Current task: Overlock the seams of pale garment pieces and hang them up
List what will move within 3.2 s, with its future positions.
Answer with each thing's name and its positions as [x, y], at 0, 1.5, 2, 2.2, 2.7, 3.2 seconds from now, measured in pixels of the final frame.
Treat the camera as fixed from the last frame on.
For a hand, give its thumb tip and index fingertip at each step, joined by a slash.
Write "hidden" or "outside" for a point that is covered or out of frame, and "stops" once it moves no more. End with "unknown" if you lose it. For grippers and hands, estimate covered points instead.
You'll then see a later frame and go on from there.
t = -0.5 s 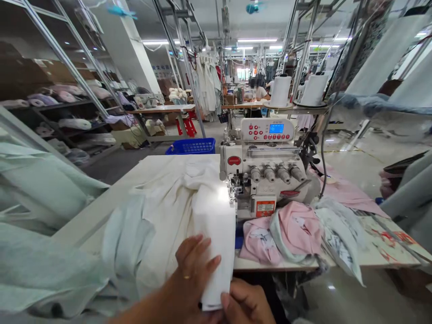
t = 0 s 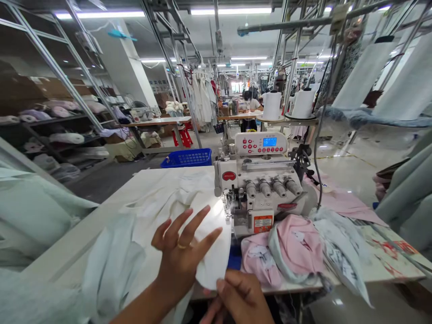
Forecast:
white top with pale green sleeves: [165, 234] hidden outside outside outside outside
right hand: [218, 277]/[201, 299] outside/[173, 295] unknown

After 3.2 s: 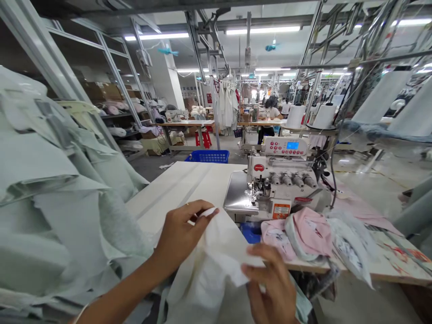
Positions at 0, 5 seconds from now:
white top with pale green sleeves: [209, 274] [240, 228]
left hand: [218, 211]/[214, 216] [253, 205]/[253, 195]
right hand: [250, 269]/[238, 273] [246, 245]/[243, 262]

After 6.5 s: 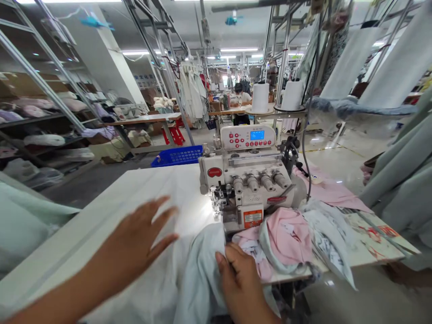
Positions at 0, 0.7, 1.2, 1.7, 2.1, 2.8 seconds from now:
white top with pale green sleeves: [179, 252] [172, 227] [173, 214] [182, 214] stops
left hand: [173, 234]/[173, 214] [221, 225]/[225, 224] [214, 223]/[220, 226] [214, 226]/[216, 219] [220, 229]/[219, 235] [221, 220]/[222, 211]
right hand: [220, 256]/[221, 274] [203, 300]/[204, 315] unknown

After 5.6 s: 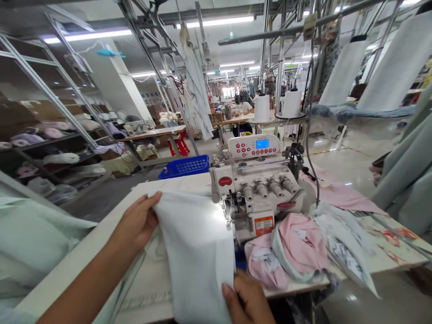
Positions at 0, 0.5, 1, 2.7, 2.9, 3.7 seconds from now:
white top with pale green sleeves: [189, 248] [180, 232] [178, 225] [133, 306] [148, 302] outside
left hand: [161, 196]/[158, 194] [156, 149]/[159, 148] [212, 280]/[231, 257] outside outside outside
right hand: [225, 294]/[215, 305] [225, 276]/[222, 296] [223, 274]/[214, 309] outside outside outside

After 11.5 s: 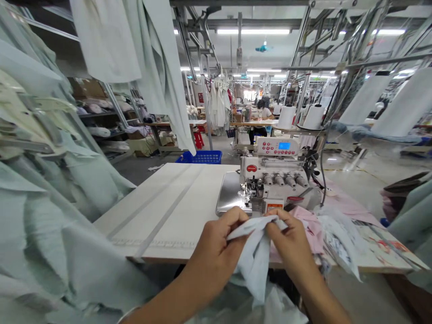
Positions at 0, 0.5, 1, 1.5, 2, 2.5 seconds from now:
pale green and white garment: [251, 270] [215, 292] [195, 308] [176, 309] [182, 305] [181, 248]
left hand: [252, 226]/[246, 239] [196, 264]/[197, 260] [187, 283]/[176, 277] [179, 261]/[179, 267] [189, 254]/[196, 259] [199, 188]/[212, 191]
right hand: [263, 224]/[266, 226] [230, 262]/[226, 263] outside [183, 263]/[184, 269] [191, 256]/[198, 264] [207, 278]/[208, 298]

